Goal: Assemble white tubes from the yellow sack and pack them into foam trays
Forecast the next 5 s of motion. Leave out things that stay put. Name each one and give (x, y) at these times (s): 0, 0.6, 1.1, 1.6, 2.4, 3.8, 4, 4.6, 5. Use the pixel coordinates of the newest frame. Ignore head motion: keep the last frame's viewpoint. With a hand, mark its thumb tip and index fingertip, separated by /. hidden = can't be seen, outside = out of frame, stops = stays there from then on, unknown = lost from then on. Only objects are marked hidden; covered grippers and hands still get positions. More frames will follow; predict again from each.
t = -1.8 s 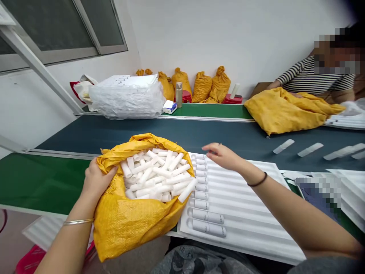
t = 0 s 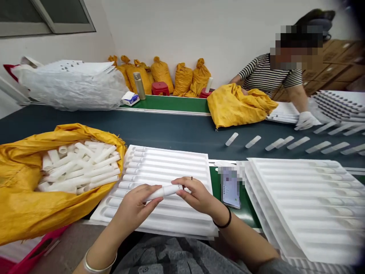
white printed tube: hidden (138, 191) (203, 137) (174, 142) stops
white printed tube: (116, 215) (116, 215) (116, 215) (119, 216) (106, 170) hidden (143, 146) stops
white printed tube: hidden hidden hidden hidden hidden hidden hidden (120, 154) (92, 175)
translucent white tube cap: hidden hidden hidden hidden hidden hidden hidden (86, 173) (111, 180)
left hand: (159, 199)/(162, 188) (156, 210)/(158, 184) (99, 185)/(103, 177) (106, 170)/(110, 164) (120, 183)/(123, 174) (103, 178)/(109, 173) (112, 177)/(114, 175) (82, 175)/(77, 167) (116, 182)/(119, 173)
right hand: (177, 193)/(171, 184) (170, 195)/(169, 186) (205, 144)/(209, 144) (125, 226)/(129, 215) (150, 173)/(144, 165) unknown

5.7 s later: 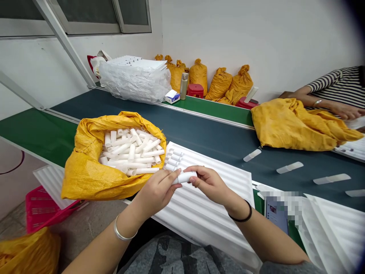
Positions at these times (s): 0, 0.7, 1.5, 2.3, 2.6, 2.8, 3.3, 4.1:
white printed tube: (186, 177) (224, 147) (226, 150) stops
white printed tube: hidden hidden (176, 166) (179, 170) (178, 178) (214, 140) (225, 148) (225, 148)
left hand: (177, 186)/(183, 172) (151, 169)/(154, 164) (159, 172)/(164, 161) (167, 179)/(169, 164) (170, 188)/(170, 166) (144, 167)/(147, 162) (146, 165)/(148, 159) (163, 175)/(168, 164)
right hand: (190, 179)/(184, 174) (221, 153)/(224, 154) (181, 167)/(174, 161) (180, 172)/(175, 165) (179, 176)/(179, 172) (203, 146)/(204, 144) (195, 152)/(194, 153) (181, 171)/(173, 164)

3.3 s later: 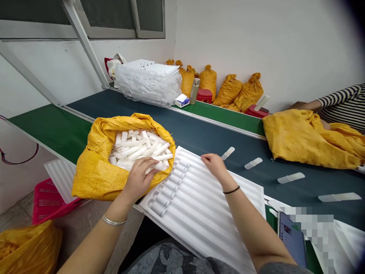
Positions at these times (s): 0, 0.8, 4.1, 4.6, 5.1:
white printed tube: hidden (183, 175) (257, 162) stops
left hand: (156, 169)/(158, 162) (174, 182)/(179, 171) unknown
right hand: (204, 159)/(203, 159) (194, 179)/(186, 171) (197, 189)/(193, 176) (196, 180)/(198, 176) unknown

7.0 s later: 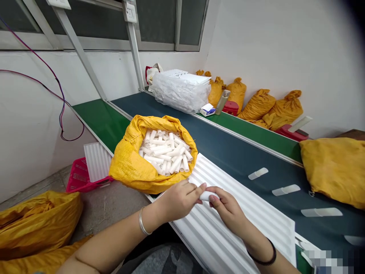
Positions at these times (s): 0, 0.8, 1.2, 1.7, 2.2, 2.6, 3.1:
white printed tube: (208, 196) (239, 161) (252, 166) stops
white printed tube: hidden hidden (198, 181) (202, 180) (202, 183) (197, 184) (231, 161)
translucent white tube cap: hidden hidden (179, 159) (187, 180) hidden hidden hidden
left hand: (200, 200)/(208, 186) (164, 152)/(166, 148) (183, 164)/(179, 153) (194, 183)/(195, 177) (196, 191)/(200, 177) (190, 195)/(192, 178) (167, 164)/(173, 161)
right hand: (210, 196)/(202, 194) (228, 167)/(230, 172) (198, 186)/(197, 182) (213, 185)/(208, 176) (210, 187)/(207, 177) (205, 184)/(204, 180) (225, 165)/(229, 168)

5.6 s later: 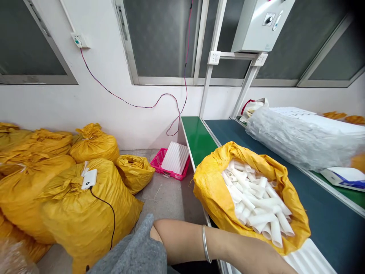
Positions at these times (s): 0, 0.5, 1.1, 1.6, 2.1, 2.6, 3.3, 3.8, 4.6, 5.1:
translucent white tube cap: hidden hidden hidden hidden hidden hidden (268, 224) (307, 270) hidden hidden

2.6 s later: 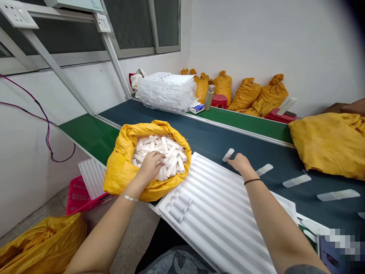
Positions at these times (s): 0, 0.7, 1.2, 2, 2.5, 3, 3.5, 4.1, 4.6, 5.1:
white printed tube: (229, 155) (250, 167) stops
white printed tube: (185, 199) (193, 184) (198, 187) (198, 194) (208, 167) (221, 167) (241, 167) stops
white printed tube: (180, 205) (180, 205) (180, 205) (180, 205) (180, 205) (180, 205) (181, 207) (190, 188) (191, 190) (194, 192)
translucent white tube cap: hidden (166, 174) (181, 185) hidden hidden hidden hidden hidden hidden hidden
left hand: (162, 163)/(165, 159) (164, 170)/(166, 167) (186, 194)/(189, 177) (184, 194)/(190, 181) (169, 175)/(168, 163) (142, 183)/(138, 176) (153, 181)/(154, 176) (172, 193)/(179, 176) (178, 197)/(181, 181) (182, 200)/(186, 186)
right hand: (225, 160)/(228, 159) (193, 190)/(192, 183) (206, 190)/(199, 180) (201, 188)/(194, 184) (206, 170)/(206, 167) unknown

